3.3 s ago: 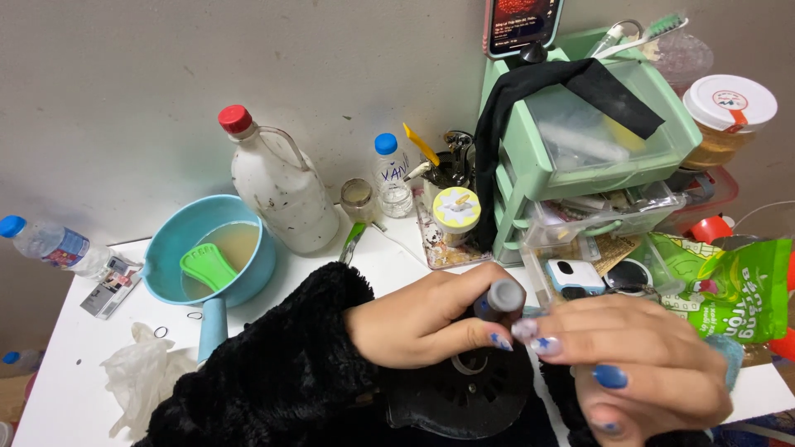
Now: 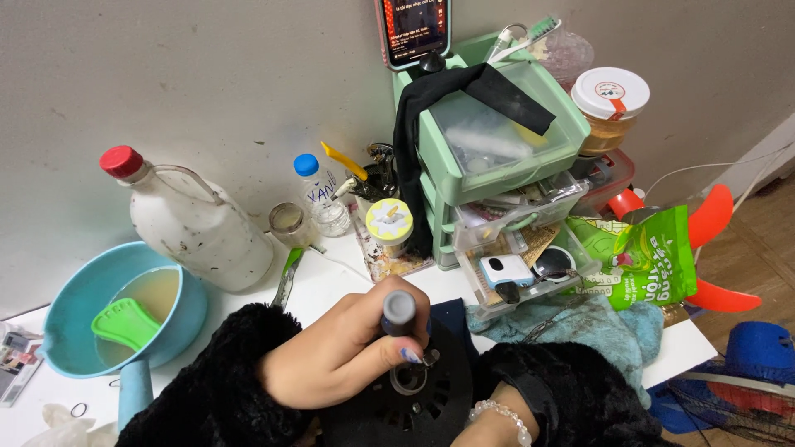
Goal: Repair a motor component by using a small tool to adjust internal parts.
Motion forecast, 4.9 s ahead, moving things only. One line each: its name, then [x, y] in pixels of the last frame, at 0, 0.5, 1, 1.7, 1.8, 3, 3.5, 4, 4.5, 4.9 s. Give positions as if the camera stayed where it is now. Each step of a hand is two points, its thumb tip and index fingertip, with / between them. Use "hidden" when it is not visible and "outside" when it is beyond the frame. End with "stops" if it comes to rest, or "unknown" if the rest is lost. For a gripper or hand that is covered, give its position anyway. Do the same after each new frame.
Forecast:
left hand: [412, 342]/[416, 333] [408, 340]/[413, 329] [407, 338]/[414, 326] [411, 337]/[414, 323] [411, 337]/[414, 323] [414, 347]/[420, 327] [403, 330]/[423, 314] [408, 339]/[419, 313] [404, 337]/[430, 299] [408, 338]/[422, 316]

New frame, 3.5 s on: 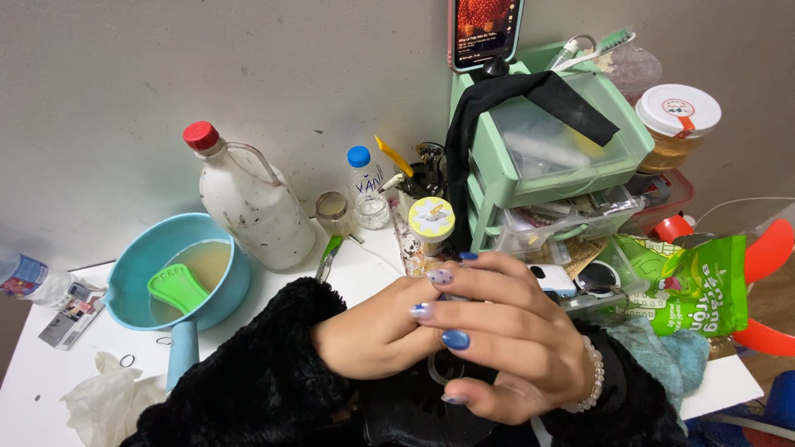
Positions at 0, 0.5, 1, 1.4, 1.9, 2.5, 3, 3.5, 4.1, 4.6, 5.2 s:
screwdriver with gray and blue handle: [456, 307] [452, 303] [450, 304] [452, 307] [464, 293] [474, 299] stops
left hand: [458, 319]/[475, 308] [464, 327]/[472, 306] [460, 325]/[484, 294] [463, 327]/[474, 310] [465, 324]/[472, 295] [471, 323]/[466, 317] [472, 324]/[474, 310] [470, 326]/[462, 319] [470, 329]/[462, 327] [472, 330]/[462, 326] [465, 330]/[471, 335]
right hand: [458, 395]/[461, 348] [479, 405]/[488, 357] [448, 387]/[456, 326] [465, 371]/[461, 323] [479, 296]/[448, 270] [478, 307]/[468, 281] [495, 316]/[476, 240] [505, 297]/[477, 248] [501, 318]/[480, 248] [510, 295]/[481, 252] [499, 319]/[482, 251]

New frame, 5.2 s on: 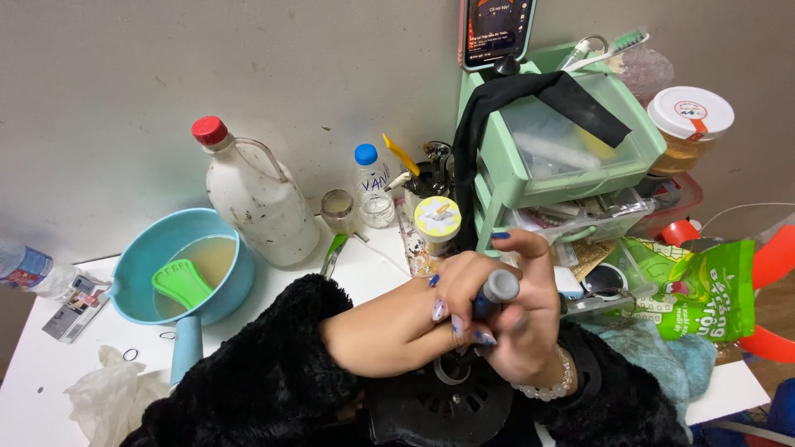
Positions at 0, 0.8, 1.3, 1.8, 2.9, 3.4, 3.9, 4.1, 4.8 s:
screwdriver with gray and blue handle: [487, 302] [487, 302] [486, 301] [485, 302] [476, 304] [471, 308] [474, 305] stops
right hand: [512, 318]/[494, 250] [526, 297]/[491, 254] [472, 332]/[493, 249] [512, 321]/[493, 254] [535, 119]/[524, 53] [501, 22]/[531, 17] [517, 50]/outside [537, 58]/outside [522, 113]/[552, 41]

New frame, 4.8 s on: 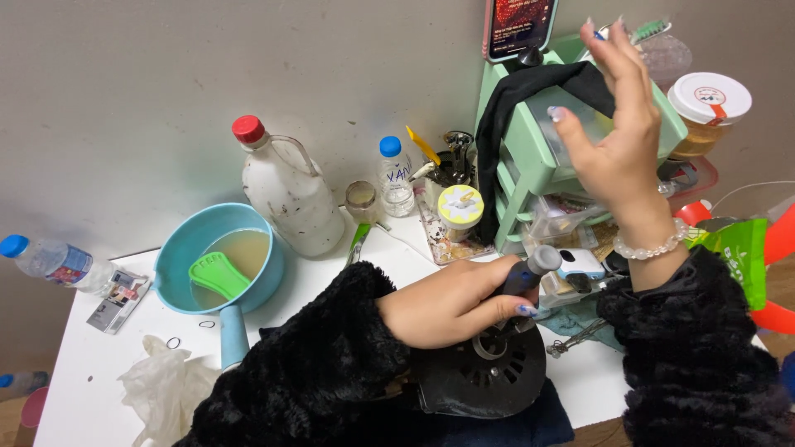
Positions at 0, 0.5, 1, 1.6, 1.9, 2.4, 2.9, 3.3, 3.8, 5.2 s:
right hand: [559, 105]/[591, 38] [513, 98]/[561, 9] [520, 43]/outside [501, 56]/outside [532, 81]/outside [540, 286]/[522, 247] [643, 266]/[646, 228] [620, 261]/[613, 201] [633, 280]/[622, 217] [653, 295]/[646, 236]

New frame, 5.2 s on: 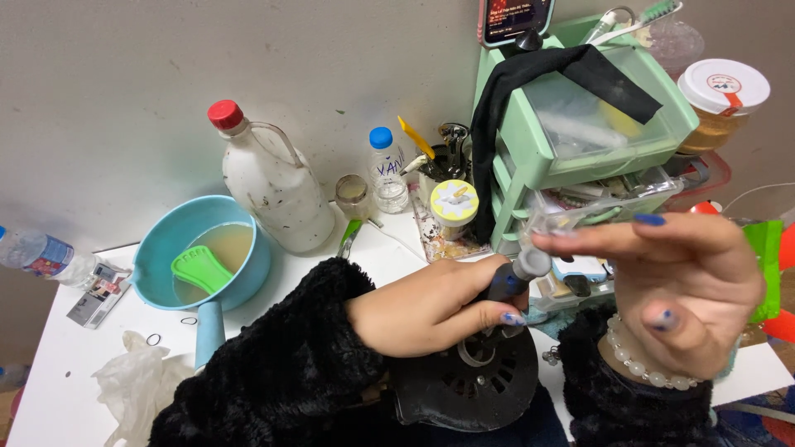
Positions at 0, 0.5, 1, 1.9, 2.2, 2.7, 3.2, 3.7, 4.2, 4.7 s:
right hand: [660, 299]/[652, 230] [653, 307]/[647, 240] [662, 308]/[659, 243] [675, 298]/[668, 232] [717, 305]/[706, 247] [713, 301]/[704, 235] [660, 299]/[633, 229] [675, 312]/[675, 237] [645, 341]/[647, 246] [625, 364]/[628, 254]

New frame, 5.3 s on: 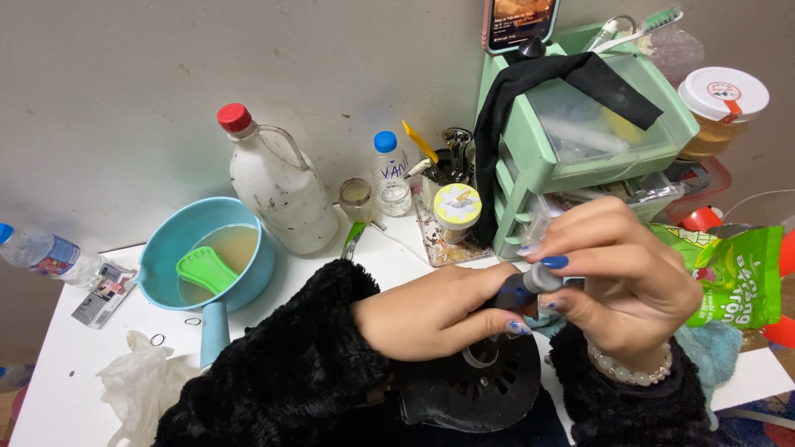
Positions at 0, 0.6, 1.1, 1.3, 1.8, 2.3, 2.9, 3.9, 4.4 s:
right hand: [555, 296]/[556, 265] [527, 308]/[523, 279] [528, 301]/[520, 274] [529, 305]/[526, 275] [529, 301]/[523, 267] [527, 299]/[518, 266] [529, 301]/[522, 268] [502, 75]/outside [511, 52]/outside

